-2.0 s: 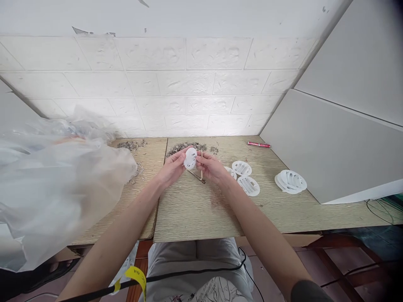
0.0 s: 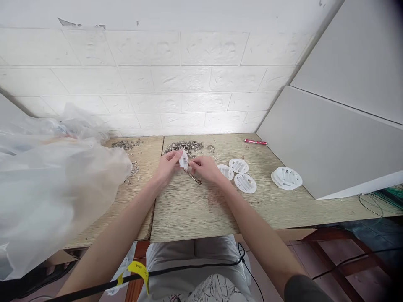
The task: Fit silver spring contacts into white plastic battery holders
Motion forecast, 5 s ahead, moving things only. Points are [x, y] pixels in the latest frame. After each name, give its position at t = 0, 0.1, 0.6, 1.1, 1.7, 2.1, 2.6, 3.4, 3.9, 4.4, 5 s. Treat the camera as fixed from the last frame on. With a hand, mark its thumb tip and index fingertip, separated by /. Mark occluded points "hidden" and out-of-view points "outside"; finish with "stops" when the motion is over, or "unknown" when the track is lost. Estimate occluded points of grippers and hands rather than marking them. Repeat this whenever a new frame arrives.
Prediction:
thin wooden stick tool: [193, 164] [194, 163] [190, 164] [190, 165] [189, 166] [190, 166] [191, 167] [190, 168] [198, 159] stops
left hand: [183, 150]/[185, 156] [178, 147]/[182, 157] [181, 150]/[178, 163] [181, 151]/[179, 163] [179, 148]/[175, 162] [178, 148]/[175, 162] [179, 149]/[179, 162] [182, 150]/[181, 162] [170, 144]/[176, 156] [178, 147]/[187, 152] [191, 158]/[187, 157]
right hand: [190, 162]/[193, 173] [190, 161]/[192, 171] [186, 164]/[188, 173] [187, 165]/[190, 174] [188, 167]/[195, 174] [188, 167]/[194, 175] [188, 170]/[192, 176] [188, 170]/[190, 177] [194, 158]/[190, 163] [190, 156]/[193, 159] [192, 158]/[194, 161]

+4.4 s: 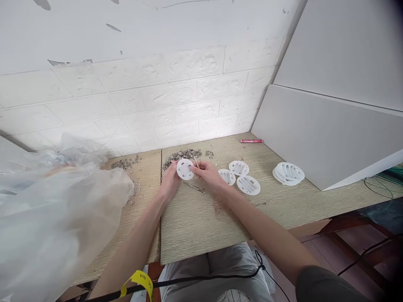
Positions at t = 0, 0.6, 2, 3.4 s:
round white plastic battery holder: [185, 169] [188, 176] [186, 173] [192, 192]
left hand: [176, 160]/[186, 163] [190, 169]/[187, 168] [187, 172]/[183, 173] [192, 187]/[190, 189]
right hand: [189, 167]/[193, 169] [191, 168]/[194, 171] [189, 170]/[189, 172] [197, 186]/[197, 187]

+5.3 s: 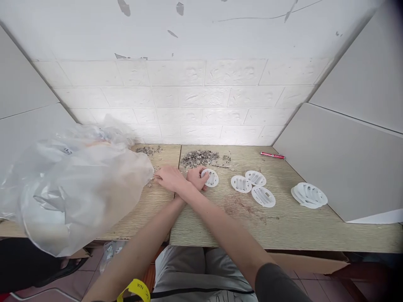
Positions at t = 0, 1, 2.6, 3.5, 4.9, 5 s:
thin wooden stick tool: [153, 179] [163, 187] [210, 167] [218, 166] stops
left hand: [208, 173]/[211, 173] [212, 177]/[214, 175] [211, 169]/[213, 172] [214, 169]/[214, 168] [212, 163]/[213, 169] [212, 163]/[213, 169]
right hand: [160, 178]/[160, 183] [175, 181]/[173, 188] [205, 162]/[197, 162] [213, 164]/[210, 166] [214, 167]/[215, 170] [214, 167]/[216, 171]

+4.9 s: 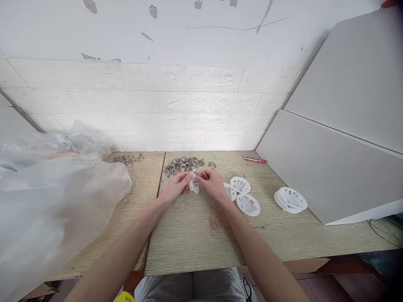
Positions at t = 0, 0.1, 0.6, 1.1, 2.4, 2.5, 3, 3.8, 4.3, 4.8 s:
round white plastic battery holder: [194, 183] [194, 183] [193, 182] [191, 181] [185, 179] [185, 178] [183, 178] [184, 180] [185, 181] [183, 184]
thin wooden stick tool: [202, 177] [203, 176] [203, 175] [203, 176] [204, 173] [202, 172] [198, 179] [199, 181] [199, 182] [193, 188]
left hand: [193, 173]/[196, 178] [193, 173]/[196, 178] [192, 172]/[195, 178] [190, 170]/[194, 177] [183, 164]/[191, 172] [182, 164]/[190, 172] [181, 163]/[190, 172] [183, 165]/[190, 174] [184, 167]/[191, 176] [185, 171]/[184, 181]
right hand: [196, 177]/[198, 179] [196, 176]/[199, 181] [197, 175]/[203, 184] [198, 175]/[206, 183] [203, 172]/[199, 176] [201, 173]/[198, 178] [195, 178]/[190, 179] [197, 180]/[189, 180] [197, 181]/[189, 182] [196, 185]/[190, 189]

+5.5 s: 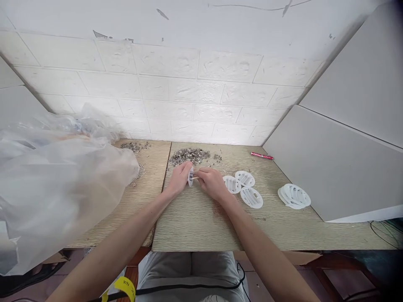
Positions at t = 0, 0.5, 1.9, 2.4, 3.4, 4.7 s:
round white plastic battery holder: [191, 175] [189, 170] [191, 174] [190, 171] [193, 175] [197, 168]
thin wooden stick tool: [198, 178] [201, 172] [198, 174] [199, 172] [196, 174] [207, 167]
left hand: [194, 162]/[191, 173] [189, 156]/[194, 166] [191, 161]/[193, 172] [190, 157]/[192, 170] [192, 161]/[192, 172] [198, 166]/[196, 162]
right hand: [199, 176]/[195, 180] [198, 172]/[194, 175] [198, 171]/[194, 176] [198, 171]/[193, 173] [199, 173]/[195, 178] [201, 165]/[208, 173]

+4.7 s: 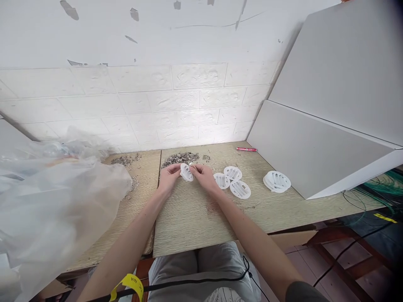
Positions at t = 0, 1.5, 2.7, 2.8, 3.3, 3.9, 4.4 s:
round white plastic battery holder: [186, 172] [183, 182] [176, 217] [175, 217] [177, 181] [183, 174] [185, 173]
left hand: [187, 169]/[185, 166] [182, 180]/[183, 180] [174, 208]/[178, 212] [177, 209]/[180, 211] [185, 173]/[184, 174] [183, 170]/[180, 169] [181, 168]/[180, 166]
right hand: [190, 168]/[197, 175] [192, 166]/[195, 175] [192, 172]/[191, 178] [191, 175]/[190, 179] [193, 174]/[190, 177] [189, 169]/[191, 173] [191, 169]/[194, 175]

